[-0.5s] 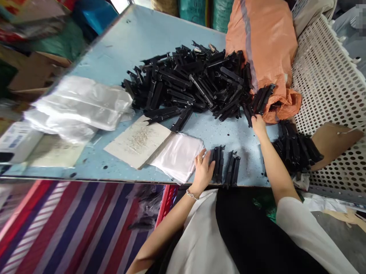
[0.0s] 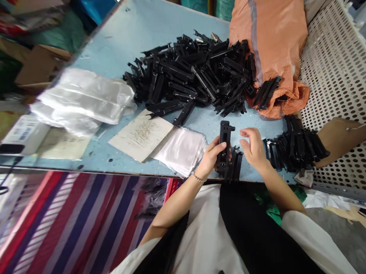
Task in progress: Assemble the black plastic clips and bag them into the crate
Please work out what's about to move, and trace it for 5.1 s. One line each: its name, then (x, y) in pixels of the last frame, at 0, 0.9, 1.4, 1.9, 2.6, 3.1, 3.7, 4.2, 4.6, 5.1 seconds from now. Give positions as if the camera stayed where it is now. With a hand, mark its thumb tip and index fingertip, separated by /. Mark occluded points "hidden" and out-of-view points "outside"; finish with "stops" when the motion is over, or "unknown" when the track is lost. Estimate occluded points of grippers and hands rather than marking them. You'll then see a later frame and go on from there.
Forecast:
black plastic clip: (224, 146) (215, 160) (221, 162) hidden hidden hidden hidden hidden hidden hidden
black plastic clip: (266, 93) (267, 93) (239, 127) (213, 143) (216, 159) (216, 159) hidden hidden hidden hidden
black plastic clip: hidden hidden hidden hidden (199, 151) (215, 165) hidden hidden hidden hidden
black plastic clip: hidden hidden hidden hidden hidden (224, 108) (220, 152) (215, 151) (214, 152) (203, 152)
left hand: (228, 142)/(228, 143) (213, 153)/(209, 146) (223, 140)/(227, 131) (217, 143)/(218, 142) (203, 144)/(201, 138) (206, 151)/(204, 141) (218, 151)/(226, 156) (212, 146)/(218, 156) unknown
right hand: (237, 143)/(234, 136) (261, 101)/(262, 99) (246, 133)/(242, 137) (222, 141)/(224, 139) (224, 143)/(226, 147) (222, 117)/(222, 107) (225, 141)/(226, 134) (215, 173)/(219, 163) (219, 165)/(222, 172) (252, 163)/(254, 160)

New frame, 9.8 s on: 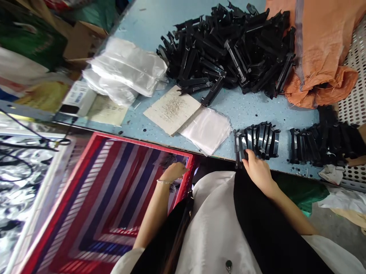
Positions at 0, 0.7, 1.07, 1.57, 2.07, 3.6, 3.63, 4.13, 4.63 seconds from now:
black plastic clip: (241, 147) (225, 140) (222, 138) (185, 176) hidden hidden hidden hidden hidden
small clear plastic bag: hidden (210, 130) (210, 128) (185, 180) hidden hidden hidden hidden hidden
black plastic clip: hidden (250, 141) (250, 141) (251, 142) (235, 139) (224, 133) (223, 133) (178, 156) hidden
small clear plastic bag: hidden hidden hidden hidden hidden (212, 125) (215, 126) (182, 156) hidden
left hand: (198, 160)/(193, 166) (203, 129)/(207, 128) (205, 139)/(214, 123) (187, 175)/(191, 169) unknown
right hand: (245, 160)/(246, 152) (234, 151)/(233, 150) (225, 147)/(224, 147) (248, 147)/(245, 142) (239, 145)/(233, 137) (228, 140)/(224, 146) (228, 139)/(226, 146) (247, 147)/(244, 141) (266, 128)/(257, 124)

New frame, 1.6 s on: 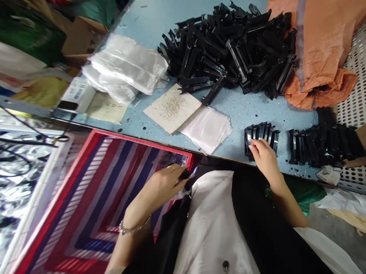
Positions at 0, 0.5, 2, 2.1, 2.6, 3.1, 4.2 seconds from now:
black plastic clip: (250, 142) (235, 139) (223, 133) (223, 133) (178, 155) hidden hidden
small clear plastic bag: hidden hidden (212, 124) (215, 126) (182, 155) hidden hidden
black plastic clip: hidden (261, 136) (261, 136) (261, 136) (261, 136) (263, 137) (262, 126)
small clear plastic bag: hidden hidden hidden hidden (237, 138) (237, 138) (235, 129)
right hand: (247, 147)/(245, 142) (239, 145)/(233, 138) (228, 140)/(224, 146) (227, 139)/(225, 146) (247, 147)/(243, 141) (265, 128)/(257, 124) (258, 138)/(255, 140)

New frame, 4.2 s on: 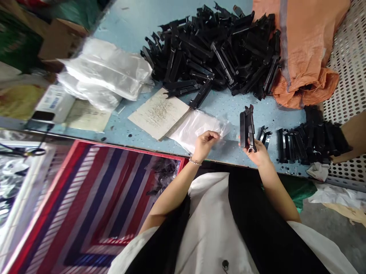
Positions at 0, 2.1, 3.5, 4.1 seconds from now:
black plastic clip: (264, 139) (260, 146) (219, 136) (211, 137)
right hand: (247, 140)/(245, 141) (261, 154)/(262, 153) (222, 141)/(218, 144) (212, 142)/(210, 142)

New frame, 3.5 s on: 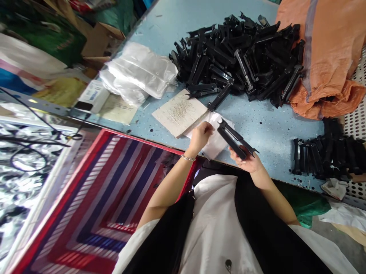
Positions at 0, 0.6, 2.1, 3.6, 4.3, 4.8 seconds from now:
black plastic clip: (234, 140) (225, 140) hidden hidden hidden hidden
black plastic clip: (220, 97) (220, 97) (228, 91) (259, 130) (267, 145) (286, 145)
black plastic clip: hidden hidden hidden (302, 80) (298, 82) (279, 106)
left hand: (210, 131)/(212, 129) (210, 139)/(221, 128) (232, 99)/(228, 84) (260, 120)/(255, 126) (262, 136)/(255, 128) (268, 122)/(262, 104)
right hand: (237, 146)/(232, 148) (226, 145)/(224, 145) (246, 146)/(242, 145) (253, 149)/(254, 147) (285, 92)/(287, 93) (276, 112)/(270, 114)

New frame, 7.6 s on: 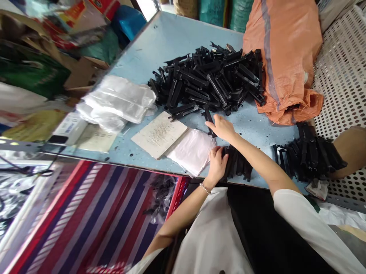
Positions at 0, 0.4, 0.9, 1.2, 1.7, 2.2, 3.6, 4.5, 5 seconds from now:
black plastic clip: (209, 122) (212, 140) (218, 146) (213, 146) (222, 161) hidden hidden hidden hidden
black plastic clip: hidden hidden hidden hidden (237, 101) (221, 134) (206, 157) (201, 172) (197, 163)
small clear plastic bag: hidden hidden hidden hidden hidden hidden hidden (195, 151) (192, 158)
left hand: (226, 153)/(222, 149) (208, 136)/(215, 133) (223, 140)/(220, 141) (217, 143)/(209, 137) (222, 155)/(218, 143) (221, 127)/(225, 129) unknown
right hand: (209, 122)/(214, 123) (221, 139)/(221, 148) (225, 146)/(228, 153) (214, 163)/(220, 164) (235, 92)/(239, 90) (232, 155)/(230, 144) (213, 179)/(217, 168) (210, 179)/(203, 190) (204, 171)/(203, 181)

